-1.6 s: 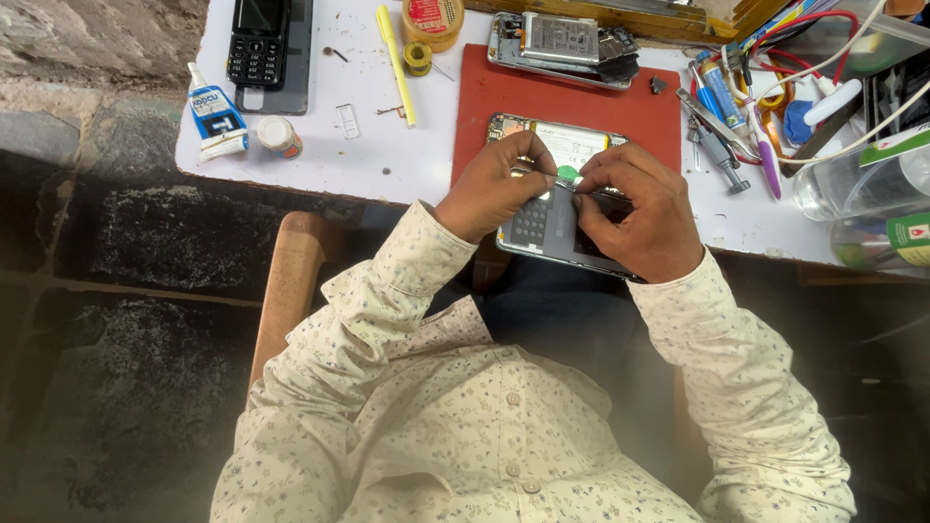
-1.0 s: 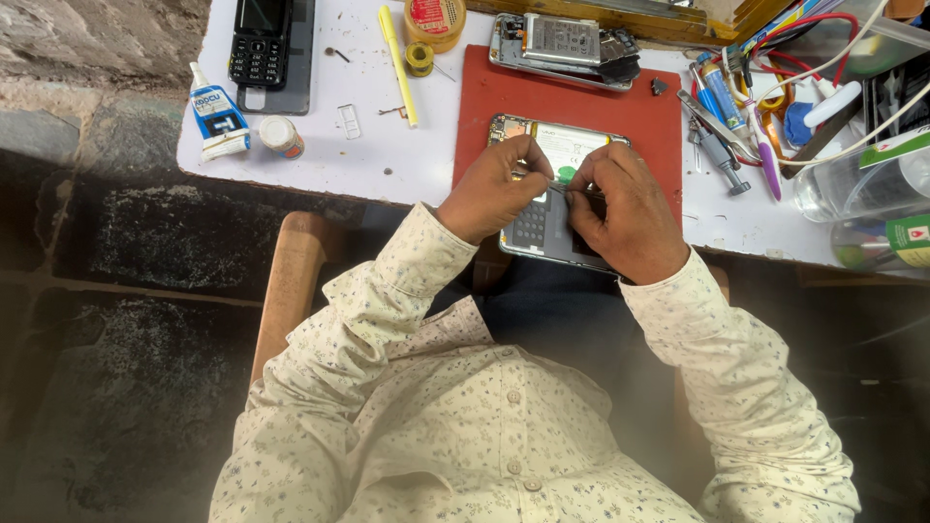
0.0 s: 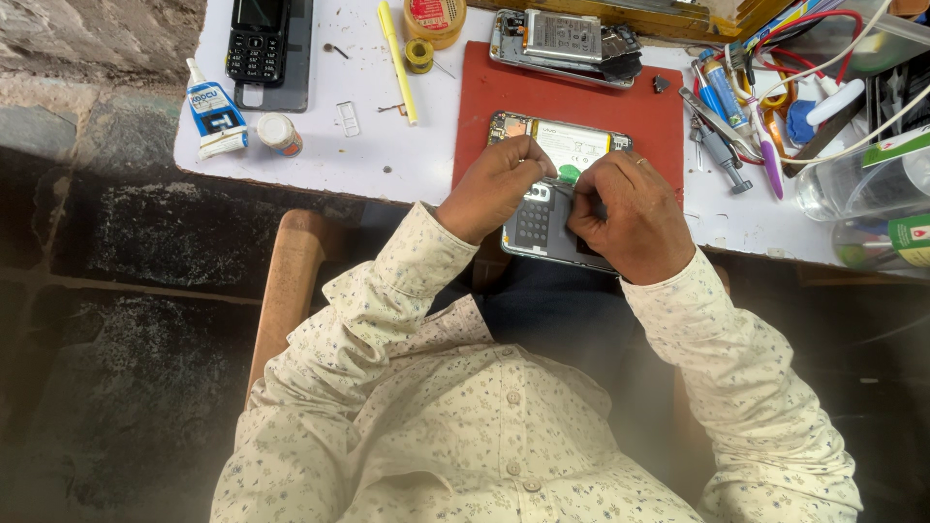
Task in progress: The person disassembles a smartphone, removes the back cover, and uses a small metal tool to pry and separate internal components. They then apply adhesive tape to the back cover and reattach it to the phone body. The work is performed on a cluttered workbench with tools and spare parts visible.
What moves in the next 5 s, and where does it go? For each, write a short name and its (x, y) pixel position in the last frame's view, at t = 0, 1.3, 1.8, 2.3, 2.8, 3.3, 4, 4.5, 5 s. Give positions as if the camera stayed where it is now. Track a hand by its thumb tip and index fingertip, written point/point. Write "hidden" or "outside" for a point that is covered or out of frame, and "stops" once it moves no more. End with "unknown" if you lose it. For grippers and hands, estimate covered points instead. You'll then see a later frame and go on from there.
left hand: (544, 167)/(552, 174) (532, 168)/(548, 176) (536, 168)/(550, 176) (543, 185)/(549, 177) (545, 183)/(549, 174) (548, 181)/(551, 174) (545, 182)/(547, 177) (541, 179)/(541, 170) (536, 172)/(535, 162)
right hand: (580, 198)/(589, 191) (576, 198)/(584, 191) (574, 194)/(584, 187) (575, 191)/(583, 186) (572, 190)/(583, 185) (585, 186)/(585, 168) (570, 187)/(579, 182) (569, 181)/(576, 181) (569, 177)/(575, 177)

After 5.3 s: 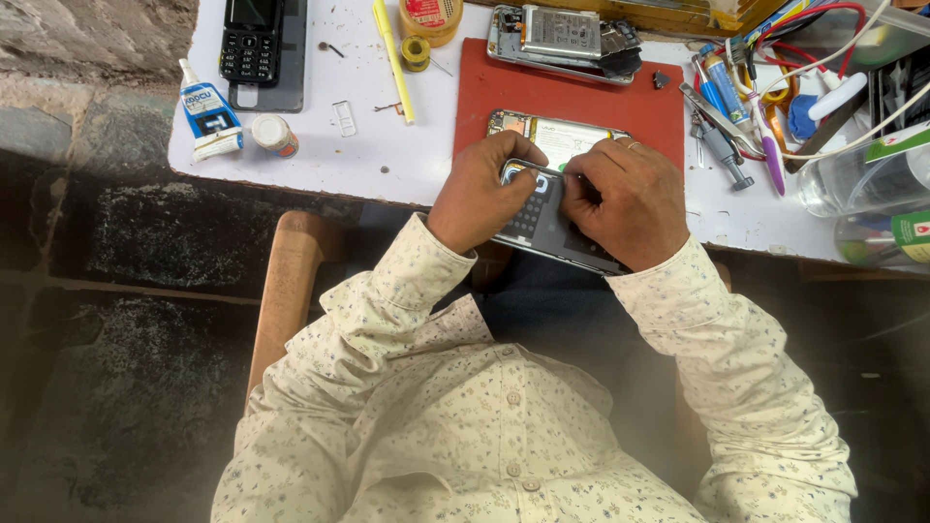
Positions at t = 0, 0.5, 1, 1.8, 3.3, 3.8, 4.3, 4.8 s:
grey smartphone back cover: (571, 221) (575, 231) stops
left hand: (532, 173)/(537, 163) (526, 194)/(524, 186) (525, 191)/(521, 186) (535, 197)/(533, 190) (528, 197)/(534, 196) (529, 199)/(529, 201) (530, 204)/(523, 204) (546, 195)/(544, 192)
right hand: (570, 179)/(577, 177) (566, 195)/(576, 187) (567, 196)/(575, 185) (574, 201)/(573, 188) (574, 203)/(569, 198) (570, 205)/(568, 202) (570, 206)/(567, 201) (568, 201)/(566, 194)

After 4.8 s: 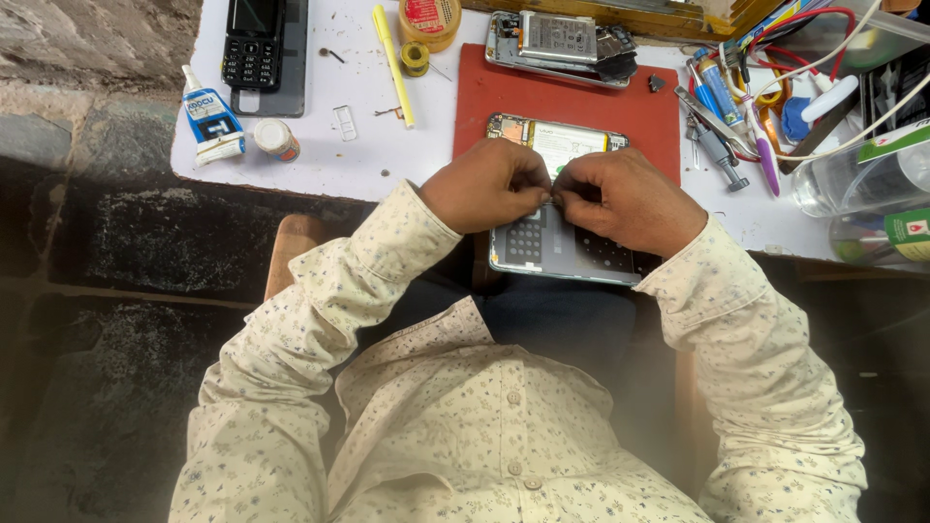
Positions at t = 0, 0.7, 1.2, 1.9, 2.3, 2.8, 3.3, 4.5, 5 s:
right hand: (566, 203)/(564, 196) (584, 195)/(577, 188) (580, 200)/(575, 192) (578, 203)/(576, 194) (586, 204)/(576, 196) (578, 209)/(577, 199) (577, 208)/(572, 197) (582, 204)/(579, 196) (582, 203)/(578, 195)

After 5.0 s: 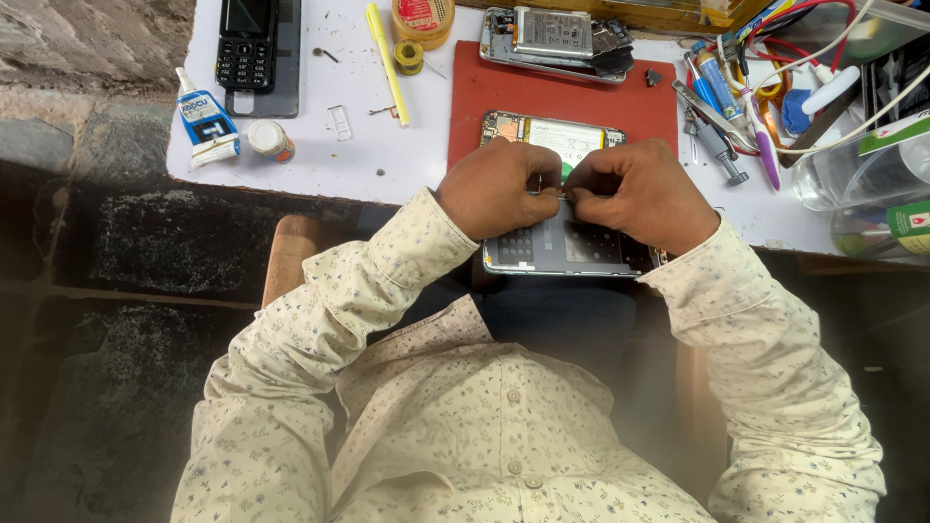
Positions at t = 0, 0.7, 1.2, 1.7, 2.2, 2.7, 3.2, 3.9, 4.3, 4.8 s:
left hand: (552, 199)/(547, 192) (553, 198)/(544, 193) (549, 184)/(549, 189) (550, 189)/(550, 191) (557, 191)/(550, 190) (557, 193)/(549, 193) (559, 193)/(551, 192) (534, 172)/(542, 181) (537, 188)/(540, 184) (540, 189)/(538, 184)

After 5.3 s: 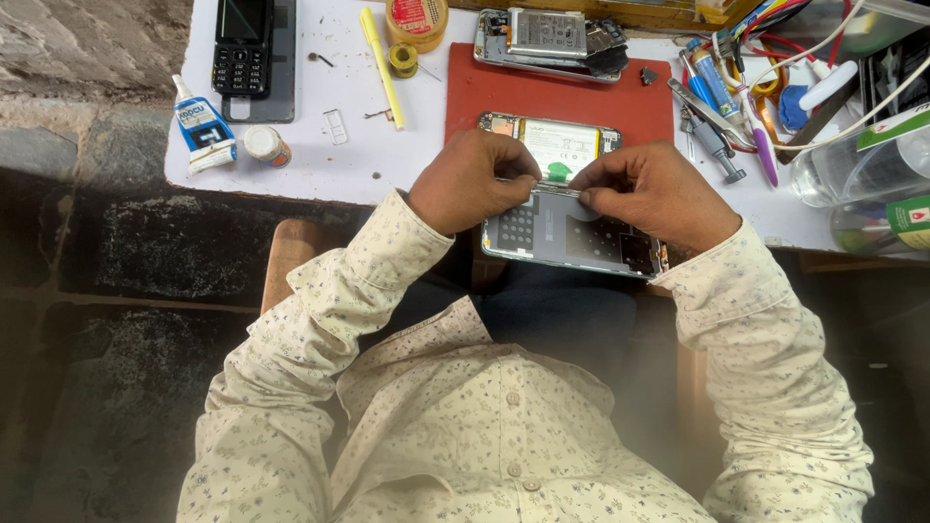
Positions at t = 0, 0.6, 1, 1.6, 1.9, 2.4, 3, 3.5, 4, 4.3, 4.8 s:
grey smartphone back cover: (571, 230) (571, 226) (569, 225) (567, 226) (568, 226) (570, 222) (562, 233) (546, 191) (559, 172) (556, 173) (548, 177)
left hand: (531, 184)/(534, 184) (536, 184)/(541, 175) (542, 190)/(545, 176) (551, 189)/(537, 186) (552, 191)/(538, 187) (508, 174)/(490, 150) (507, 215)/(512, 194) (547, 216)/(535, 200) (542, 172)/(554, 171) (530, 148)/(542, 177) (521, 152)/(532, 177)
right hand: (587, 198)/(572, 190) (574, 188)/(568, 180) (573, 188)/(569, 179) (571, 187)/(572, 178) (573, 187)/(573, 178) (571, 182)/(570, 179) (574, 208)/(571, 191) (587, 194)/(591, 169) (583, 200)/(605, 177) (577, 193)/(596, 175) (578, 194)/(582, 173)

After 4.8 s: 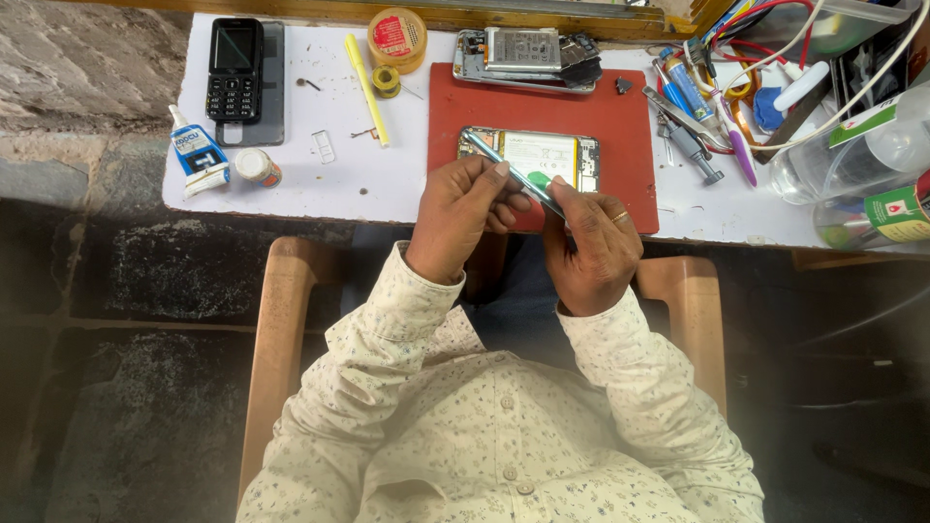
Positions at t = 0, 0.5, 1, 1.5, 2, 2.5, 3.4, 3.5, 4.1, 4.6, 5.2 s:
left hand: (501, 164)/(514, 187) (520, 190)/(509, 187) (519, 188)/(510, 187) (503, 183)/(508, 187) (507, 180)/(511, 191) (513, 187)/(514, 188) (501, 170)/(511, 186) (489, 152)/(509, 184) (518, 186)/(518, 191) (520, 189)/(505, 186) (513, 201)/(506, 197)
right hand: (558, 202)/(557, 181) (549, 195)/(546, 174) (546, 194)/(544, 174) (550, 192)/(545, 172) (552, 194)/(545, 173) (556, 190)/(546, 168) (549, 191)/(538, 174) (549, 193)/(538, 177) (551, 198)/(553, 177) (547, 210)/(564, 180) (544, 209)/(546, 191)

